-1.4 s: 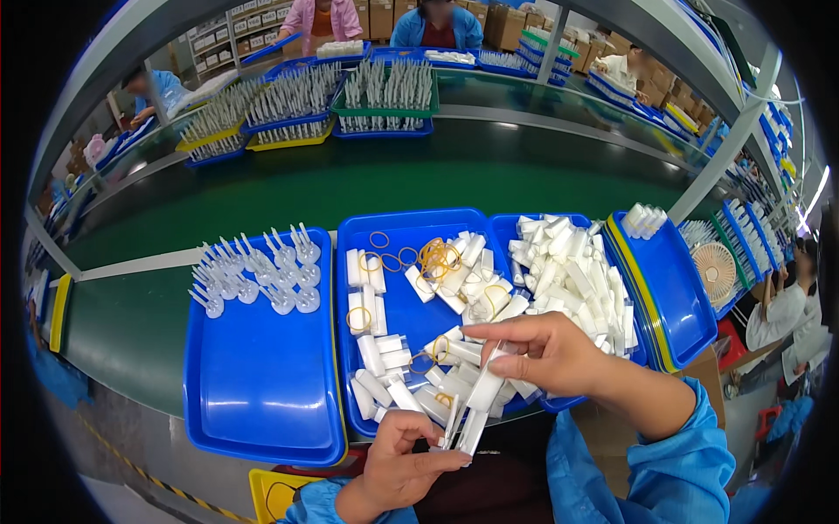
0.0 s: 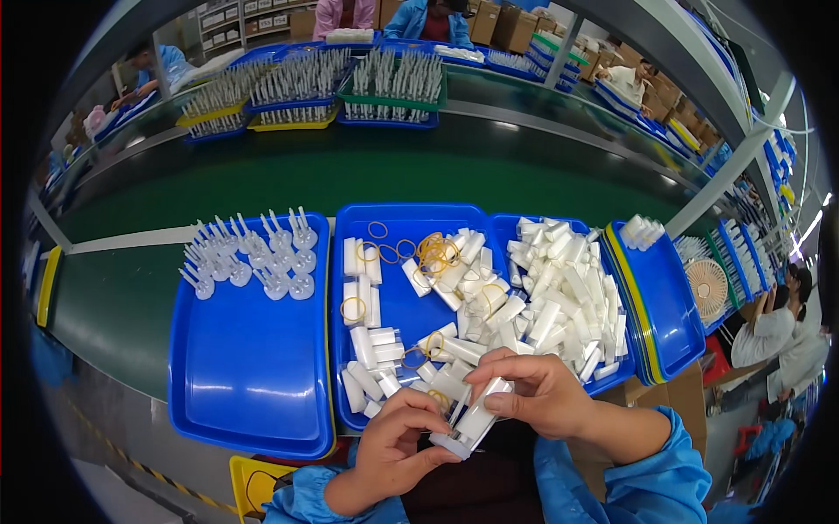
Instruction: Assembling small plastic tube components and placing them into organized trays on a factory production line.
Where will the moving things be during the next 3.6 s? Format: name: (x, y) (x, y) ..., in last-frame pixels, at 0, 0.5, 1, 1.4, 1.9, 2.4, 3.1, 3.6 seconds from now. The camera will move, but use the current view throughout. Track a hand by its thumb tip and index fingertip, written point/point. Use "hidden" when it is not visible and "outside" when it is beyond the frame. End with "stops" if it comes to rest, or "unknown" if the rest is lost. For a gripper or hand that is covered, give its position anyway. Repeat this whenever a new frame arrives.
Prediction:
clear plastic pronged base: (450, 444) (414, 445) (379, 439) (393, 438) (434, 436) (447, 447) hidden hidden
white plastic tube: (480, 413) (428, 403) (402, 401) (409, 397) (454, 401) (468, 420) hidden hidden
white plastic tube: (371, 265) (371, 265) (395, 254) (418, 243) (448, 344) (468, 379) hidden hidden
left hand: (461, 461)/(447, 431) (424, 463)/(406, 439) (392, 447)/(371, 427) (413, 448)/(398, 433) (449, 457)/(442, 445) (454, 466)/(455, 450) (421, 471)/(373, 412) outside/(149, 510)
right hand: (485, 406)/(465, 380) (432, 384)/(405, 344) (388, 270)/(383, 269) (424, 236)/(404, 229) (445, 336)/(416, 301) (461, 377)/(459, 363) (423, 364)/(419, 353) (475, 348)/(453, 295)

